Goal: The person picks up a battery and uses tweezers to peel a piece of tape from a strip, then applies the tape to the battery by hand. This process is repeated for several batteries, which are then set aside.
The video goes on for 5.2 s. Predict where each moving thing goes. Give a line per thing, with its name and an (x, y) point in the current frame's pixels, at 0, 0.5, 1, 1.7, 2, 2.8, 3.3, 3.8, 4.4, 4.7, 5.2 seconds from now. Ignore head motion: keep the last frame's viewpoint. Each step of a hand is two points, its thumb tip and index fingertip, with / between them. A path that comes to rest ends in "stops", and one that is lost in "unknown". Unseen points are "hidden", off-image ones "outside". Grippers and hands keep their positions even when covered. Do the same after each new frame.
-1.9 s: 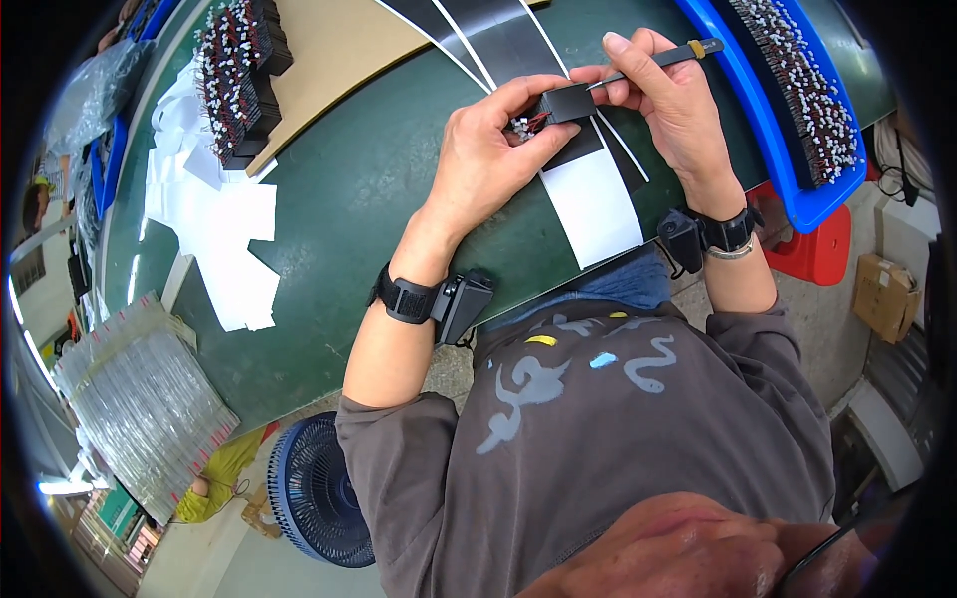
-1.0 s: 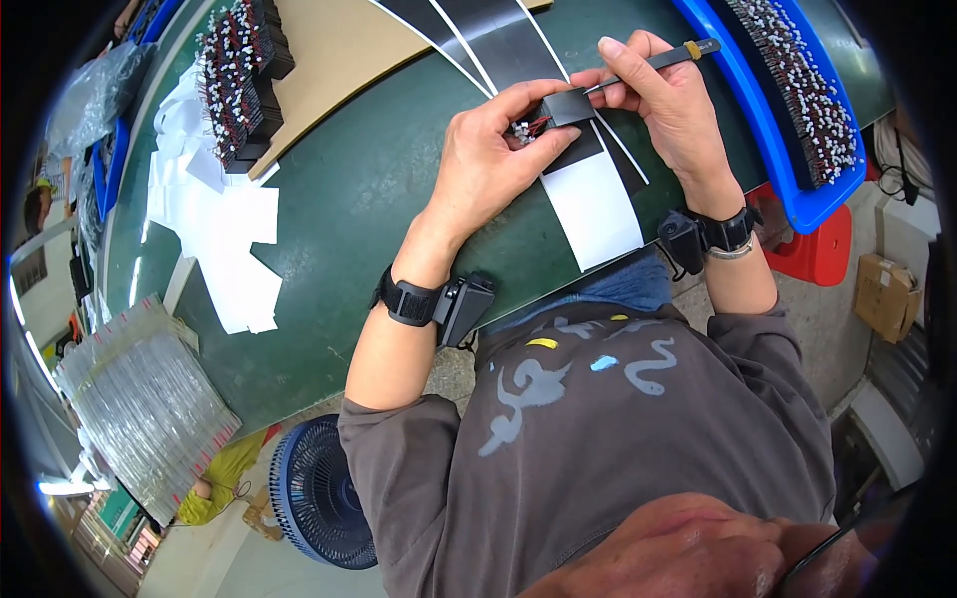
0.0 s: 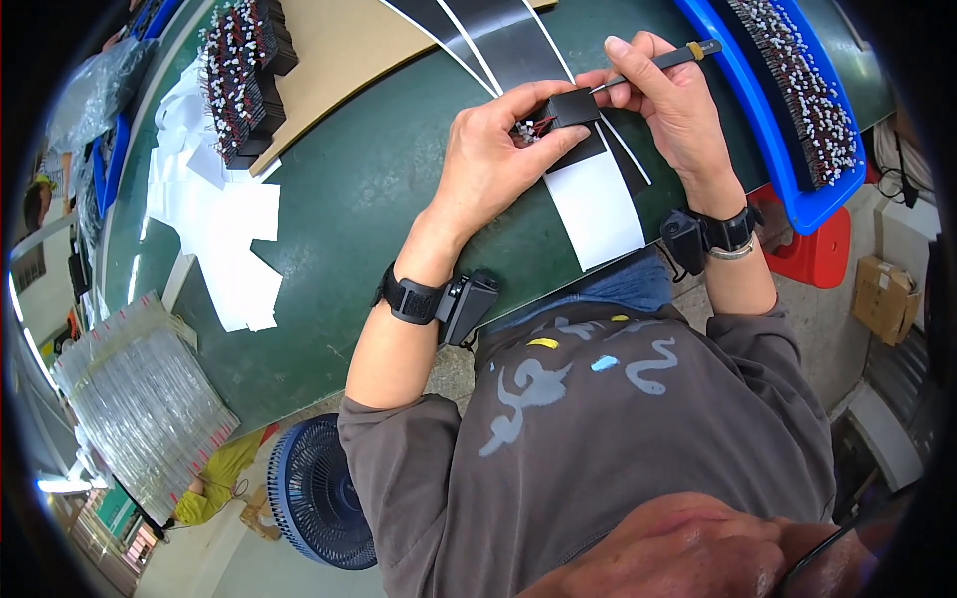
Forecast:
black tweezers with yellow band: (665, 60) (667, 62) (735, 91) (714, 124) (748, 140) (664, 118) (662, 115) (661, 114) (700, 84) (676, 68) (676, 63)
black battery with wire leads: (573, 109) (572, 109) (574, 105) (658, 85) (651, 86) (651, 86) (651, 86) (651, 86) hidden hidden hidden
black battery with wire leads: hidden hidden hidden (570, 109) (576, 78) (570, 84) (573, 84) (574, 89) (574, 96) (582, 100) (583, 99)
black rectangular tape piece: (574, 106) (574, 108) (575, 105) (661, 86) (659, 93) hidden hidden hidden hidden hidden hidden
black rectangular tape piece: hidden hidden hidden hidden hidden (586, 137) (586, 137) (586, 135) (600, 104) (589, 98) (586, 98)
left hand: (578, 137)/(567, 89) (578, 137)/(567, 89) (583, 134)/(575, 91) (581, 137)/(570, 92) (586, 106)/(571, 63) (584, 110)/(566, 71) (582, 111)/(566, 70) unknown
right hand: (617, 48)/(635, 83) (614, 50)/(630, 81) (688, 58)/(678, 55) (676, 109)/(687, 87) (697, 103)/(694, 97) (607, 125)/(619, 124) (606, 125)/(618, 124) (606, 124)/(620, 126) (658, 79)/(652, 104) (644, 61)/(636, 86) (640, 56)/(632, 79)

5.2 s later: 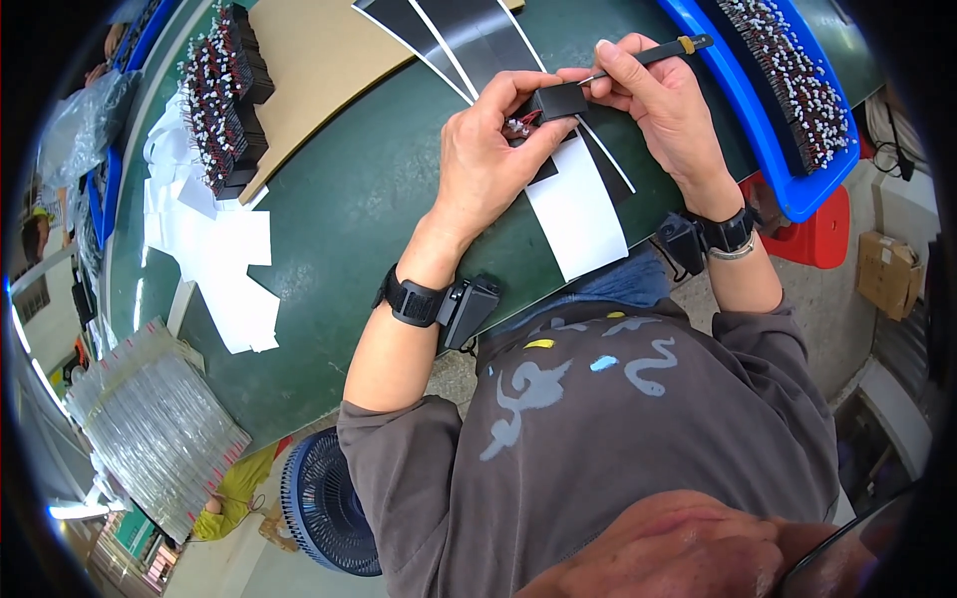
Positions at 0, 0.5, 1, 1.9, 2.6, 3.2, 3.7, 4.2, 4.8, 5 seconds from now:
black tweezers with yellow band: (652, 55) (652, 55) (653, 55) (677, 107) (654, 127) (618, 132) (668, 152) (643, 73) stops
black battery with wire leads: (559, 102) (558, 103) (560, 102) (609, 82) (630, 81) stops
black battery with wire leads: hidden hidden hidden (546, 100) (530, 89) (532, 91) (541, 100) stops
black rectangular tape piece: (562, 100) (561, 100) (561, 100) (607, 82) (628, 79) (628, 79) (628, 79) hidden hidden hidden
black rectangular tape piece: (544, 170) (544, 170) (544, 170) (544, 170) (544, 170) (535, 169) (540, 172) (544, 104) stops
left hand: (570, 127)/(550, 86) (570, 127)/(551, 86) (573, 127)/(556, 83) (557, 118)/(541, 82) (544, 114)/(520, 78) (546, 116)/(522, 79) (546, 121)/(527, 82) (552, 126)/(535, 86) stops
right hand: (614, 52)/(608, 76) (612, 53)/(606, 77) (608, 54)/(604, 73) (629, 109)/(638, 88) (582, 130)/(598, 135) (557, 140)/(583, 143) (591, 176)/(610, 180) (600, 56)/(608, 91) stops

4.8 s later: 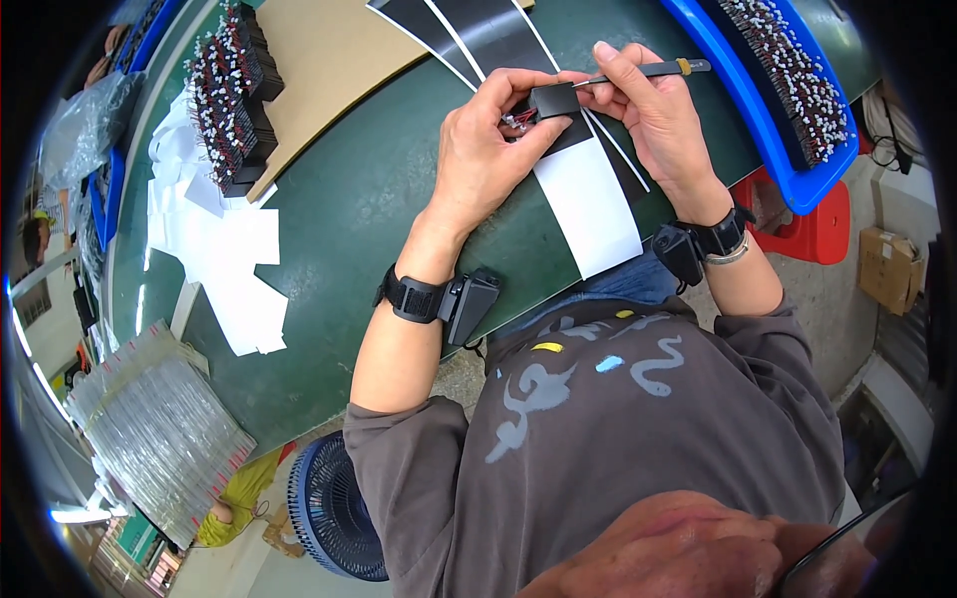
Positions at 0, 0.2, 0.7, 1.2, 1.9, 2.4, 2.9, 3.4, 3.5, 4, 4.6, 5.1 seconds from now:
black tweezers with yellow band: (649, 70) (650, 70) (650, 71) (654, 70) (648, 70) (651, 71) (649, 71) (606, 135) (625, 126) (688, 111) (682, 113) (663, 298)
black battery with wire leads: (553, 102) (554, 102) (556, 101) (556, 103) (557, 103) (557, 103) (556, 104) (543, 102) (556, 99) (632, 79) (636, 84) (652, 90)
white backing strip with black tape pieces: (570, 158) (570, 158) (570, 158) (570, 158) (570, 158) (570, 158) (570, 158) (570, 158) (570, 158) (570, 158) (570, 158) (582, 207)
black rectangular tape piece: (556, 99) (557, 99) (558, 97) (572, 93) (560, 100) (558, 102) (557, 102) (543, 101) (556, 99) (632, 79) (635, 84) (652, 89)
left hand: (562, 125)/(545, 86) (566, 124)/(548, 85) (562, 123)/(543, 83) (568, 125)/(547, 87) (566, 125)/(546, 87) (563, 127)/(545, 84) (570, 125)/(549, 84) (562, 121)/(549, 85) (564, 121)/(551, 83) (555, 111)/(539, 70) (546, 107)/(527, 69) (567, 117)/(553, 79)
right hand: (608, 55)/(619, 89) (602, 55)/(614, 88) (612, 55)/(618, 88) (618, 54)/(624, 87) (606, 56)/(616, 88) (608, 56)/(615, 84) (607, 57)/(614, 82) (572, 124)/(572, 109) (587, 115)/(585, 100) (655, 97)/(669, 82) (648, 107)/(662, 96) (624, 319)/(602, 260)

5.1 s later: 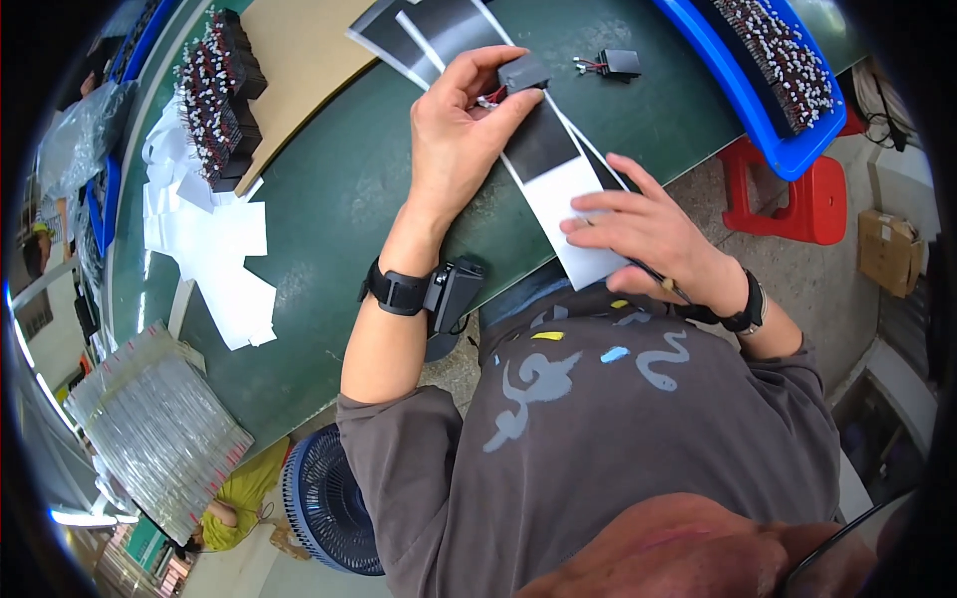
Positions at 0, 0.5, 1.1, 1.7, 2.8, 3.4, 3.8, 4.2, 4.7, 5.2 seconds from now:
black tweezers with yellow band: (646, 269) (651, 115) (642, 122) (647, 126) (647, 77) (682, 93) (606, 121) (596, 118) stops
black battery with wire leads: (522, 73) (539, 110) stops
black rectangular tape piece: hidden (565, 163) (565, 163) (564, 165) (563, 115) (581, 67) (592, 33) (590, 36) (585, 38) (579, 39)
left hand: (535, 93)/(520, 58) (549, 133)/(533, 94) (549, 133)/(535, 95) (548, 132)/(537, 94) (552, 135)/(536, 96) (543, 127)/(539, 99) (533, 120)/(535, 93) (524, 125)/(518, 85) (521, 107)/(515, 84) (518, 88)/(517, 75)
right hand: (605, 292)/(581, 234) (588, 135)/(597, 135) (580, 147)/(596, 145) (585, 147)/(597, 145) (615, 65)/(611, 91) (658, 73)/(629, 77) (561, 127)/(574, 111) (553, 138)/(572, 126) (552, 139)/(580, 131) (552, 142)/(581, 132)

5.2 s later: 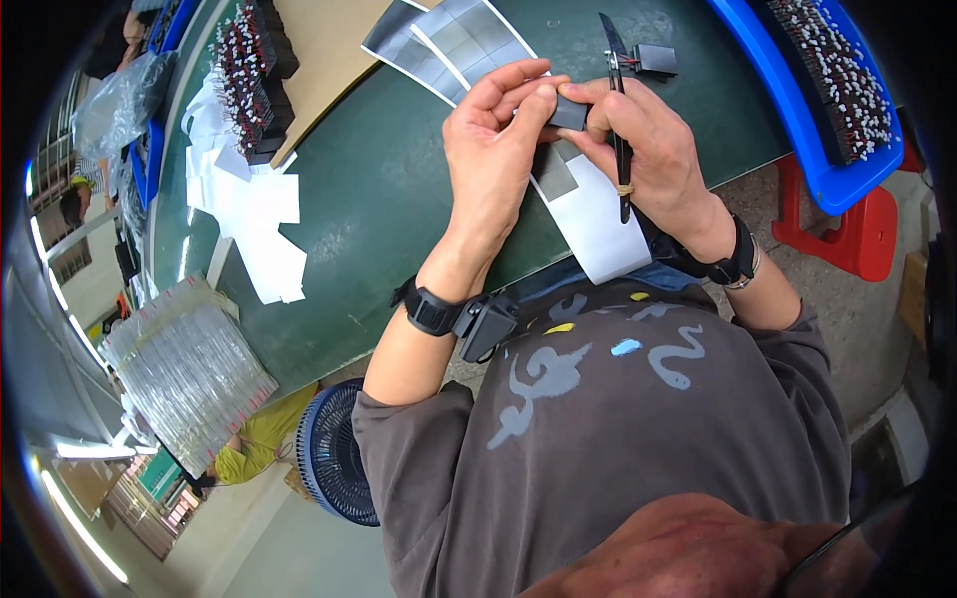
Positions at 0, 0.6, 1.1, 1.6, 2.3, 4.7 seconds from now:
black tweezers with yellow band: (619, 123) (617, 122) (619, 123) (620, 122) (725, 105) (675, 78)
black rectangular tape piece: (612, 33) (611, 36) (608, 38) (607, 38) (611, 51) (578, 111)
left hand: (542, 83)/(546, 67) (530, 105)/(519, 96) (552, 91)/(545, 90) (486, 82)/(481, 75) (568, 132)/(558, 89) unknown
right hand: (579, 139)/(607, 133) (577, 137)/(607, 133) (577, 134)/(607, 130) (577, 137)/(610, 135) (709, 77)/(671, 62) (619, 58)/(645, 87)

